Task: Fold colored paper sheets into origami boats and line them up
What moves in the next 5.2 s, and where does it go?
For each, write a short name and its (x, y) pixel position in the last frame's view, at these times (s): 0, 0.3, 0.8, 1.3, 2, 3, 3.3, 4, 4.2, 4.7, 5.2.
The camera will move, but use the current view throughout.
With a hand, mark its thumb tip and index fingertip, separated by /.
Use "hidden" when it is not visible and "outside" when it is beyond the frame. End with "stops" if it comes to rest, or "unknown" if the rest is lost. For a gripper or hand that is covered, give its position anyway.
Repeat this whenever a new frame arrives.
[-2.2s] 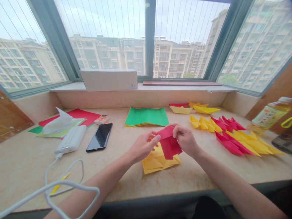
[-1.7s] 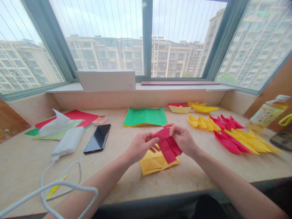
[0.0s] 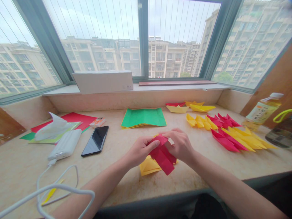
red origami paper boat: (163, 154) (163, 156) (162, 156) (159, 149) (157, 151) (156, 147) (156, 147) (158, 144) (158, 146) (163, 143) (164, 143)
left hand: (161, 142)/(161, 151) (162, 143)/(159, 154) (162, 143)/(162, 153) (161, 148)/(161, 137) (156, 146)/(160, 139) (152, 143)/(156, 133) (154, 143)/(155, 135) (157, 138)/(156, 130) (151, 131)/(158, 130) (156, 135)/(158, 134) (156, 135)/(157, 138)
right hand: (163, 140)/(161, 140) (163, 141)/(162, 143) (163, 140)/(162, 140) (163, 139)/(163, 140) (163, 142)/(159, 134) (164, 136)/(161, 130) (163, 136)/(161, 131) (163, 132)/(159, 131) (161, 134)/(159, 132) (164, 131)/(163, 129) (164, 130)/(165, 128)

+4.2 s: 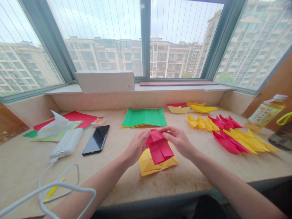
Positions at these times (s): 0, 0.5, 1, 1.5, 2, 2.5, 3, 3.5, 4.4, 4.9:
red origami paper boat: (159, 146) (164, 143) (165, 143) (164, 142) (164, 144) (162, 145) (162, 151) (160, 155) (153, 138) (158, 145)
left hand: (152, 130)/(159, 130) (157, 135)/(159, 133) (157, 135)/(158, 138) (156, 135)/(157, 134) (161, 143)/(157, 151) (159, 141)/(158, 147) (159, 141)/(160, 145) (161, 143)/(156, 148) (153, 133)/(153, 131) (160, 144)/(161, 140)
right hand: (162, 134)/(160, 132) (165, 131)/(164, 129) (165, 130)/(166, 128) (166, 129)/(166, 127) (165, 129)/(165, 128) (162, 134)/(162, 130) (161, 135)/(161, 136) (160, 136)/(158, 139) (163, 149)/(157, 138) (163, 135)/(160, 135)

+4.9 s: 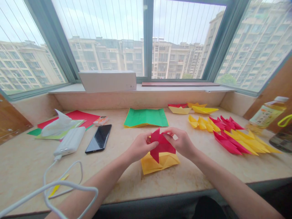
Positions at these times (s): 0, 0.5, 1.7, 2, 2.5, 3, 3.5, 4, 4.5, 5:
red origami paper boat: (160, 144) (158, 143) (154, 134) (154, 132) (153, 131) (146, 128) (147, 131) (149, 133) (151, 131) (153, 130)
left hand: (162, 144)/(162, 139) (160, 140)/(161, 141) (158, 135)/(156, 130) (158, 135)/(155, 130) (156, 132)/(154, 125) (149, 128)/(147, 126) (150, 130)/(150, 129) (151, 129)/(153, 134) (148, 128)/(149, 128) (151, 128)/(151, 125)
right hand: (164, 135)/(162, 134) (163, 137)/(161, 130) (165, 136)/(162, 135) (164, 135)/(161, 132) (165, 139)/(157, 140) (162, 128)/(160, 118) (155, 134)/(149, 128) (157, 134)/(150, 125) (161, 132)/(151, 131) (162, 132)/(151, 131)

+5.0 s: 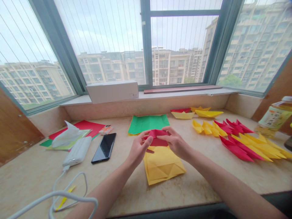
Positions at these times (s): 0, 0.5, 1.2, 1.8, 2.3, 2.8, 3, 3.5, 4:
left hand: (154, 136)/(154, 132) (151, 134)/(151, 135) (151, 133)/(151, 135) (154, 136)/(154, 141) (158, 140)/(155, 132) (152, 134)/(155, 133) (154, 135)/(157, 135) (153, 136)/(155, 132) (156, 140)/(157, 140)
right hand: (166, 139)/(155, 138) (166, 132)/(161, 127) (160, 137)/(158, 137) (164, 133)/(161, 131) (165, 140)/(159, 139) (161, 143)/(155, 138) (160, 138)/(159, 131) (159, 146)/(152, 140) (161, 137)/(160, 139)

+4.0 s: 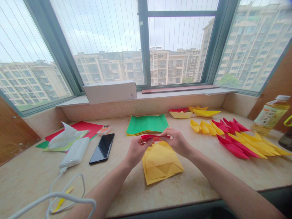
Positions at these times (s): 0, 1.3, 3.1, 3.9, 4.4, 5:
red origami paper boat: (151, 138) (158, 138) (153, 141) (156, 144) (154, 142) (153, 144)
left hand: (154, 140)/(155, 140) (153, 139)/(155, 140) (149, 145)/(152, 146) (153, 147)/(159, 144) (152, 144)/(156, 140) (152, 143)/(153, 147)
right hand: (159, 137)/(158, 139) (161, 138)/(161, 138) (162, 140)/(158, 139) (160, 143)/(159, 145) (159, 140)/(161, 143) (157, 142)/(159, 146)

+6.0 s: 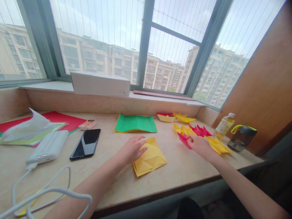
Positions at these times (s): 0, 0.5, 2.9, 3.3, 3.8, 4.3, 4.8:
red origami paper boat: (185, 141) (185, 143) (194, 141) stops
creased green paper sheet: (136, 123) (136, 123) (147, 148) (144, 151) (144, 152) (143, 148) (145, 137)
left hand: (146, 148)/(148, 146) (144, 151)/(145, 150) (139, 141)/(141, 134) (137, 130)/(136, 123) (136, 128)/(135, 123) stops
right hand: (189, 140)/(187, 139) (183, 137)/(184, 138) (164, 122)/(160, 119) (160, 126)/(158, 121) (163, 126)/(159, 123) (162, 128)/(158, 119) (162, 126)/(160, 117)

